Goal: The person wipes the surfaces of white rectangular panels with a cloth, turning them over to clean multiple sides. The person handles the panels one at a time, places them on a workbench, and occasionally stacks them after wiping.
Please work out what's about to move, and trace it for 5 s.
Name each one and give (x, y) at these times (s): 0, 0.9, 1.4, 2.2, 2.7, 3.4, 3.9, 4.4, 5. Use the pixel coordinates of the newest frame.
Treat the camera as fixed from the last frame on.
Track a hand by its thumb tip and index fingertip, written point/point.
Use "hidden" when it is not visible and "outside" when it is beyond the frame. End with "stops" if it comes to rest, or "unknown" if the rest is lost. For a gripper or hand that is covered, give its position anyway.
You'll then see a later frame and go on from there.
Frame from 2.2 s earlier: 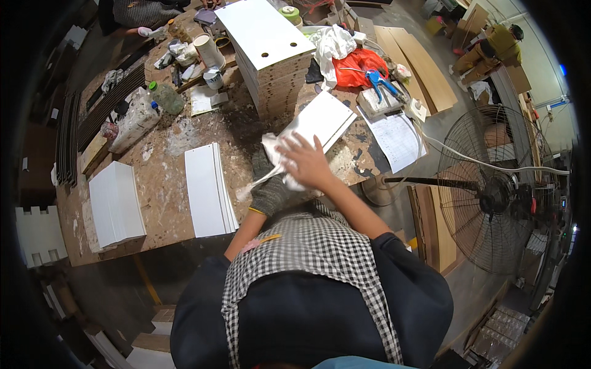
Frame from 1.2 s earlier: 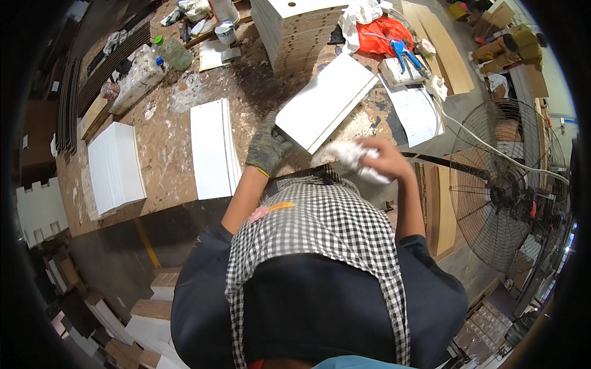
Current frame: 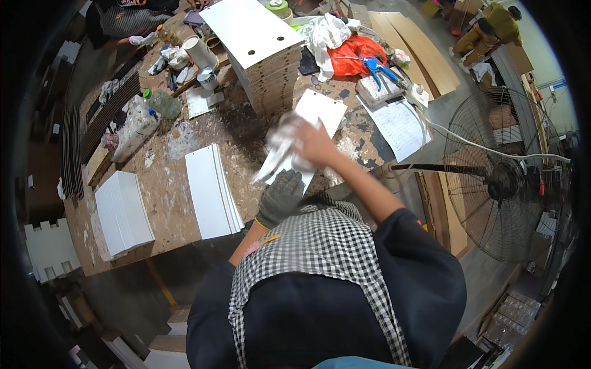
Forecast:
white cleaning cloth: (284, 148) (313, 171) (315, 88) (347, 150) (347, 150) (357, 134) (336, 112) (369, 100) (369, 100)
white rectangular panel: (307, 134) (305, 139) (298, 133) (313, 43) (266, 21) (263, 26) (263, 26) (256, 22) (250, 27)
white rectangular panel: (210, 191) (210, 191) (210, 191) (210, 191) (209, 187) (301, 144) (310, 127) (302, 135) (302, 135)
left hand: (304, 198)/(303, 180) (266, 165)/(273, 165) (275, 178)/(269, 166) (263, 188)/(228, 165) (235, 213)/(199, 206) (285, 188)/(256, 151) (315, 165)/(277, 137) (270, 67)/(241, 44) (247, 114)/(225, 102)
right hand: (294, 143)/(287, 130) (321, 175)/(311, 170) (328, 96)/(328, 85) (346, 49)/(339, 41) (265, 16)/(275, 5) (355, 142)/(358, 128) (330, 124)/(327, 110) (303, 39)/(301, 24) (295, 67)/(310, 53)

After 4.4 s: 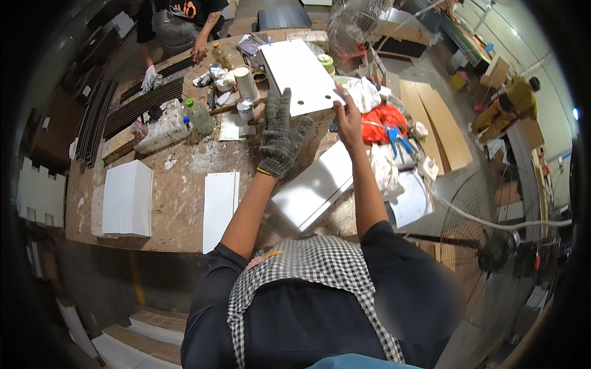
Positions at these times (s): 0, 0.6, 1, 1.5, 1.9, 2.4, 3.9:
left hand: (304, 121)/(285, 94) (274, 157)/(258, 140) (220, 232)/(210, 227) (211, 245)/(201, 244) (216, 243)/(206, 242) (234, 235)/(203, 234) (298, 233)/(282, 192)
right hand: (336, 102)/(337, 87) (320, 123)/(336, 112) (321, 124)/(337, 113) (322, 124)/(338, 115) (330, 126)/(337, 119) (330, 129)/(339, 119) (341, 130)/(332, 122)

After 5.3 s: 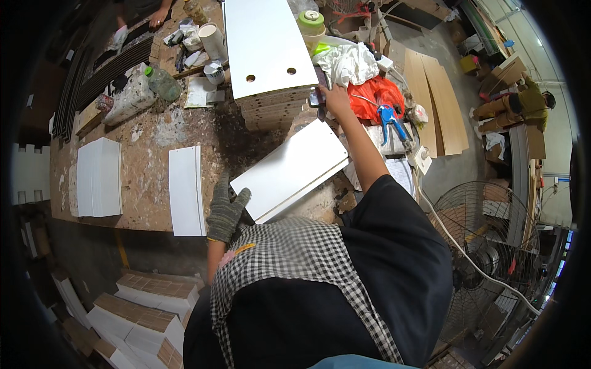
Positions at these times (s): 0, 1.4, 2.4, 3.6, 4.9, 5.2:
white cleaning cloth: (352, 173) (352, 173) (352, 173) (329, 132) (282, 243) (282, 243)
left hand: (252, 192)/(230, 173) (246, 188)/(228, 178) (241, 194)/(235, 185) (252, 191)/(245, 177) (282, 228)/(261, 180) (285, 227)/(263, 180)
right hand: (328, 95)/(320, 86) (332, 97)/(326, 91) (344, 101)/(337, 90) (333, 130)/(333, 117) (323, 150)/(325, 138) (319, 152)/(320, 138)

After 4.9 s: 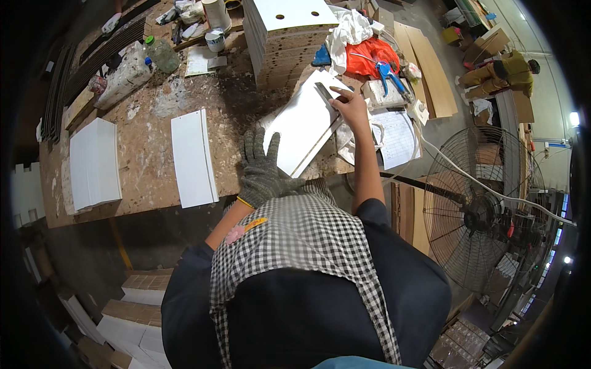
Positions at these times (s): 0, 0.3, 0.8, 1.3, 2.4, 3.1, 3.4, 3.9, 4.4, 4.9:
flat metal scraper blade: (325, 94) (319, 96) (321, 94) (316, 100) (307, 110) (296, 120) (295, 121) (300, 111) (291, 124) (292, 124)
left hand: (298, 182)/(273, 134) (302, 180)/(276, 133) (302, 181)/(277, 133) (301, 179)/(276, 133) (301, 180)/(276, 136) (296, 181)/(259, 139) (298, 182)/(261, 140) (279, 156)/(252, 137) (271, 151)/(255, 137) (271, 150)/(257, 137)
right hand: (330, 102)/(330, 91) (326, 104)/(325, 92) (326, 103)/(324, 90) (322, 108)/(320, 96) (310, 123)/(310, 108) (305, 131)/(304, 117) (303, 131)/(302, 116) (306, 124)/(307, 114) (300, 137)/(297, 122) (298, 138)/(296, 122)

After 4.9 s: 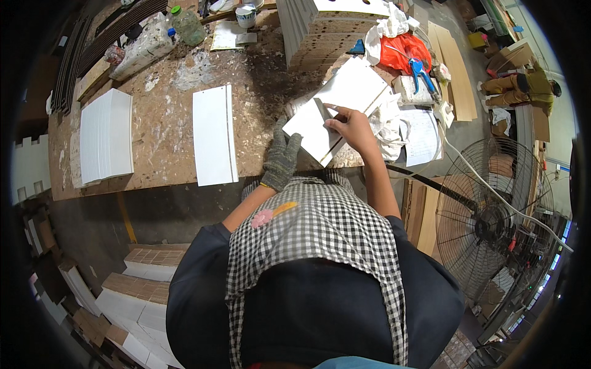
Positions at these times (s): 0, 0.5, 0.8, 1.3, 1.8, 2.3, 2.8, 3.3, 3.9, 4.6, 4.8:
flat metal scraper blade: (323, 110) (360, 72) (361, 72) (361, 70) (353, 79) (356, 75) (349, 80) (337, 92) (377, 81) hidden hidden
right hand: (328, 124)/(327, 108) (361, 82)/(364, 72) (362, 81)/(362, 70) (363, 79)/(363, 66) (357, 90)/(353, 76) (360, 85)/(358, 71) (353, 90)/(352, 77) (342, 107)/(339, 92) (375, 91)/(376, 83) (379, 51)/(377, 45) (352, 38)/(344, 31)

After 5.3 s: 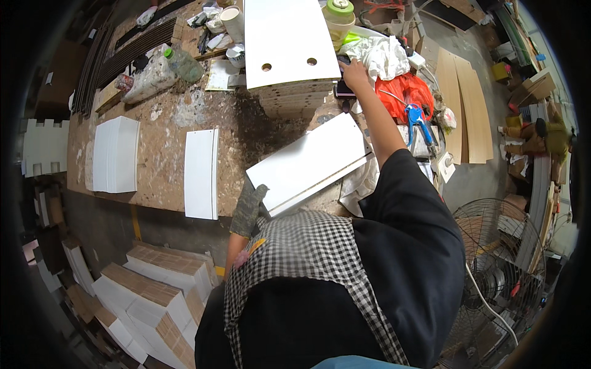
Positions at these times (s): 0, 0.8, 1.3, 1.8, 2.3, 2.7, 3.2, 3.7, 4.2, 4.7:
white cleaning cloth: (358, 186) (358, 186) (358, 186) (358, 186) (358, 186) (366, 180) (277, 166) (312, 151) (323, 205) (307, 255)
white rectangular panel: (310, 164) (312, 162) (311, 161) (312, 163) (310, 162) (313, 164) (314, 158) (313, 169) (313, 161) (318, 177)
left hand: (266, 186)/(261, 174) (283, 213)/(257, 166) (288, 211)/(261, 160) (285, 213)/(260, 164) (285, 213)/(258, 167) (289, 212)/(256, 165) (284, 205)/(251, 165) (296, 210)/(269, 162) (304, 216)/(307, 174) (294, 219)/(300, 200)
right hand: (345, 69)/(336, 61) (353, 67)/(351, 62) (359, 72)/(352, 63) (358, 72)/(348, 63) (383, 111)/(382, 98) (358, 179)/(370, 169) (279, 166)/(280, 146) (323, 137)/(333, 120) (342, 181)/(353, 178) (324, 216)/(333, 203)

